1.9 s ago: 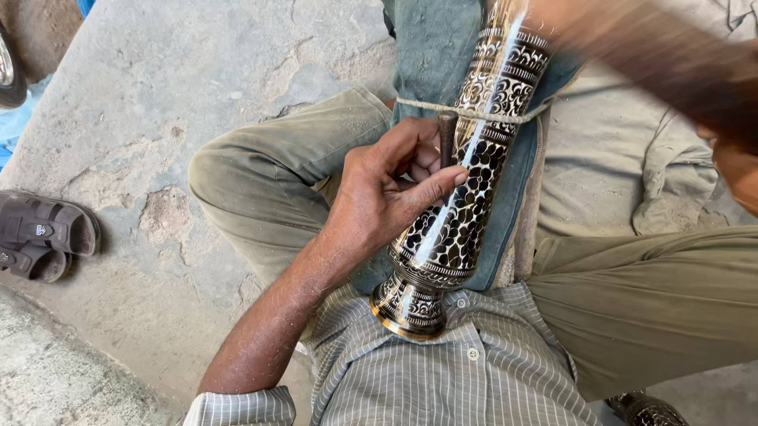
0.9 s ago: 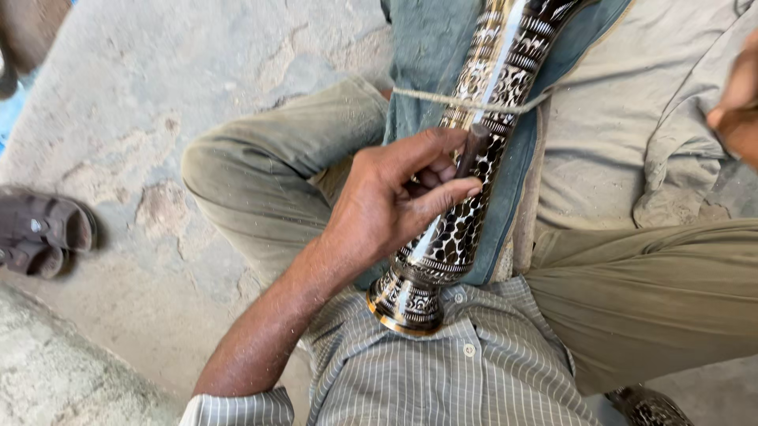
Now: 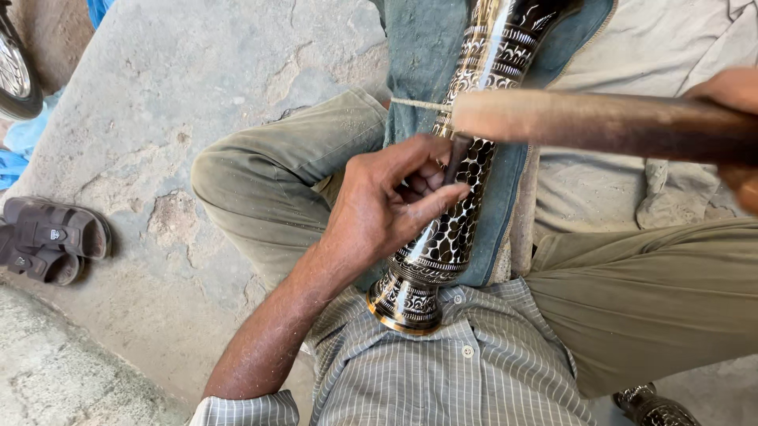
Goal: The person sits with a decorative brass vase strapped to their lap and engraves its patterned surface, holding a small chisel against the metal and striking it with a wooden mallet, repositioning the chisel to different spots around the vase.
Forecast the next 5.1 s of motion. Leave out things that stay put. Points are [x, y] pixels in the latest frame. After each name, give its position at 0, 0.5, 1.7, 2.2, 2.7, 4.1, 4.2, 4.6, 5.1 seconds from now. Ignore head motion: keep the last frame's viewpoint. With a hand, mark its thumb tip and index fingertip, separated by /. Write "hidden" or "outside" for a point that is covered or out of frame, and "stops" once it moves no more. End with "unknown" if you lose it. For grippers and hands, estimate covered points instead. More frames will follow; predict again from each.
small metal chisel: [455, 160] [356, 151] [363, 184] [460, 183] [496, 177] [492, 177] [493, 175] [492, 173] [490, 170]
wooden mallet stick: [616, 123] [590, 144] [583, 141] [619, 144] [697, 178] [701, 91] [710, 121] [640, 103] [616, 125]
left hand: [459, 199]/[448, 158] [364, 158]/[372, 156] [374, 200]/[373, 180] [459, 217]/[465, 168] [491, 215]/[506, 158] [488, 212]/[495, 153] [487, 212]/[494, 153] [486, 208]/[492, 149] [484, 206]/[487, 144]
right hand: [661, 132]/[684, 109] [548, 220]/[547, 198] [542, 183]/[544, 161] [569, 180]/[583, 145] [673, 178]/[677, 154] [666, 175]/[654, 153] [668, 173]/[657, 149] [678, 169]/[673, 137] [667, 172]/[678, 135]

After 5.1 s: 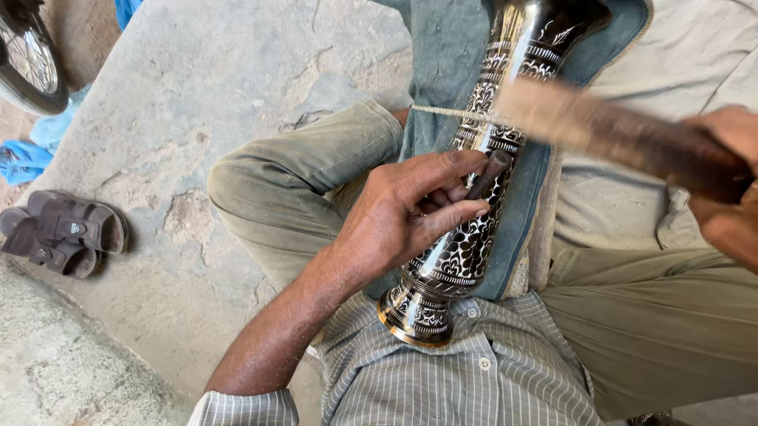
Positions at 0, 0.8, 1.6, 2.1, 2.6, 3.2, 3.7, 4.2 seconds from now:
small metal chisel: [487, 179] [487, 179] [490, 177] [374, 166] [381, 168] [434, 163] [446, 162] [462, 165]
wooden mallet stick: [622, 137] [724, 77] [757, 181] [655, 115] [527, 192] [675, 126] [661, 34] [607, 35]
engraved black brass vase: [483, 148] [483, 148] [483, 148] [483, 148] [483, 169] [504, 175] stops
left hand: [481, 213]/[485, 153] [485, 216]/[486, 161] [485, 216]/[484, 163] [389, 176]/[376, 155] [394, 177]/[387, 154] [448, 194]/[435, 168] [468, 193]/[451, 152] [480, 202]/[464, 155]
right hand: [672, 186]/[685, 149] [684, 175]/[698, 142] [679, 172]/[688, 139] [601, 183]/[606, 162] [519, 259]/[514, 236] [618, 173]/[643, 116] [676, 124]/[679, 87] [708, 112]/[687, 80]

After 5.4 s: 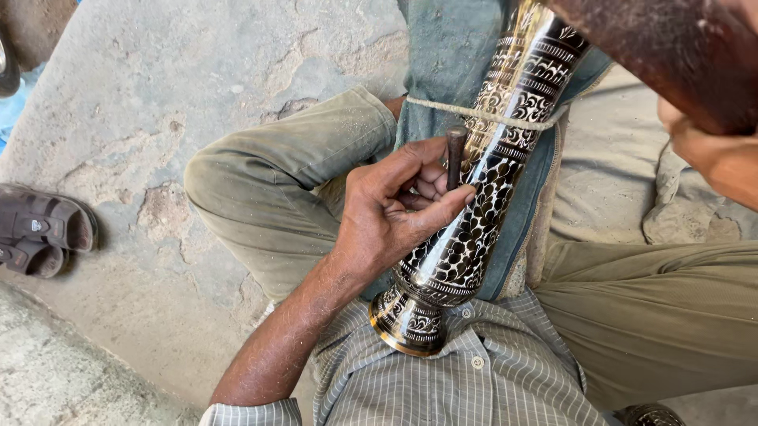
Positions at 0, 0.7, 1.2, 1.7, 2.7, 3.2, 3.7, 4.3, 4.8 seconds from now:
small metal chisel: [455, 162] [452, 162] [453, 159] [463, 161] [422, 126] [380, 139] [396, 135] [451, 154] [456, 148]
wooden mallet stick: [669, 53] [748, 39] [738, 37] [673, 30] [714, 166] [715, 123] [682, 170] [699, 92] [603, 58]
left hand: [465, 199]/[453, 149] [464, 196]/[454, 149] [466, 197]/[455, 151] [476, 200]/[469, 158] [439, 162]/[429, 107] [400, 153]/[388, 119] [414, 159]/[406, 123] [456, 187]/[449, 126] [460, 190]/[454, 129]
right hand: [694, 117]/[643, 97] [699, 125]/[676, 82] [716, 112]/[708, 59] [703, 109]/[725, 93] [743, 117]/[736, 114] [729, 107]/[713, 93] [712, 121]/[708, 92] [617, 158]/[622, 141] [657, 148]/[648, 113]

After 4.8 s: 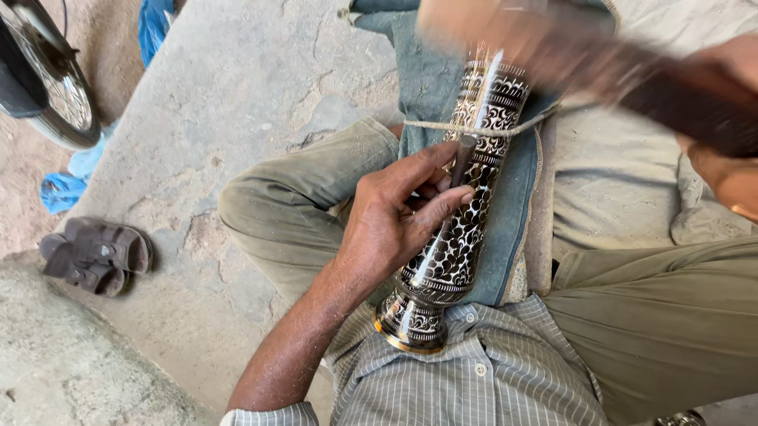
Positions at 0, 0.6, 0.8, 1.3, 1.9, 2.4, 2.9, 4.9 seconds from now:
small metal chisel: [461, 164] [455, 163] [455, 161] [456, 164] [451, 168] [441, 155] [445, 151] [443, 159]
wooden mallet stick: [604, 71] [687, 74] [679, 66] [684, 73] [588, 129] [604, 60] [660, 50] hidden
left hand: [467, 202]/[457, 147] [463, 198]/[452, 146] [462, 197]/[450, 147] [463, 195]/[453, 145] [460, 197]/[450, 151] [457, 183]/[438, 163] [459, 183]/[447, 140] [460, 184]/[446, 158]
right hand: [673, 152]/[658, 119] [673, 180]/[657, 121] [679, 170]/[673, 125] [678, 182]/[677, 131] [682, 200]/[678, 135] [693, 150]/[684, 103] [682, 132]/[667, 89] unknown

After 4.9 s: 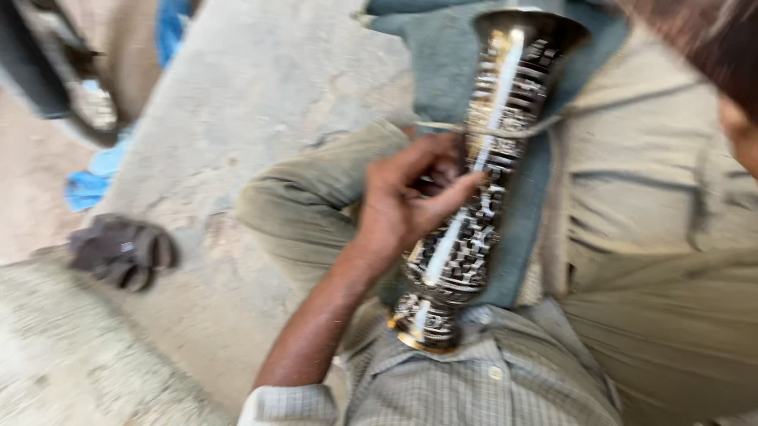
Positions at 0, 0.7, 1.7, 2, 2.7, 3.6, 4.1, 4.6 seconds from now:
small metal chisel: [459, 156] [417, 187] [539, 280] [539, 278] [404, 173] [431, 171] [435, 166] [453, 171]
wooden mallet stick: hidden hidden [734, 97] [729, 95] outside [746, 111] [746, 59] [597, 120]
left hand: [477, 182]/[463, 156] [441, 209]/[427, 201] [543, 307]/[528, 295] [541, 305]/[536, 293] [429, 197]/[418, 182] [449, 198]/[438, 170] [458, 197]/[442, 169] [469, 200]/[454, 161]

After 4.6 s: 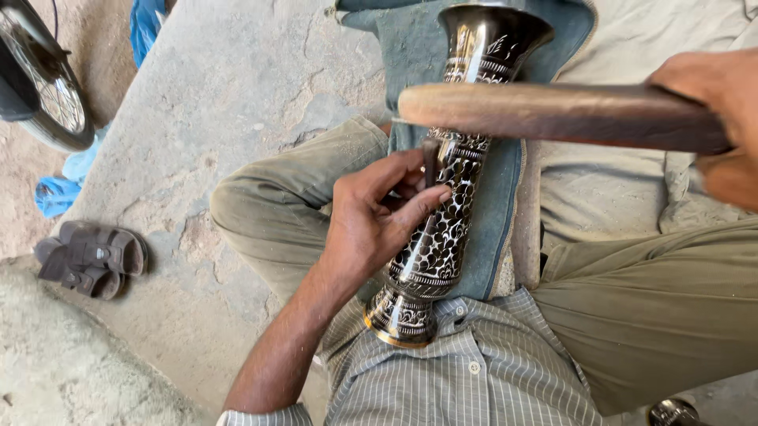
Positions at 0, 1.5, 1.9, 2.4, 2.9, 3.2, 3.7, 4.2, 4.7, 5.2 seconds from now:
small metal chisel: [430, 167] [481, 188] [482, 182] [480, 180] [478, 180] [476, 182] [473, 183] [471, 184] [483, 185] [492, 193]
wooden mallet stick: [568, 115] [581, 167] [694, 158] [692, 134] [707, 133] [702, 115] [707, 128] [704, 148] [705, 223] [614, 203]
left hand: [445, 195]/[431, 157] [474, 214]/[484, 165] [474, 211]/[481, 160] [472, 209]/[478, 157] [471, 211]/[476, 159] [471, 210]/[473, 158] [468, 216]/[470, 160] [468, 216]/[470, 162] [477, 216]/[485, 170] [482, 213]/[495, 175]
right hand: [700, 145]/[644, 113] [625, 219]/[629, 198] [631, 211]/[635, 182] [620, 206]/[631, 172] [635, 199]/[645, 183] [650, 205]/[649, 177] [668, 206]/[663, 181] [678, 212]/[689, 205] [637, 241]/[665, 219] [633, 269]/[652, 241]

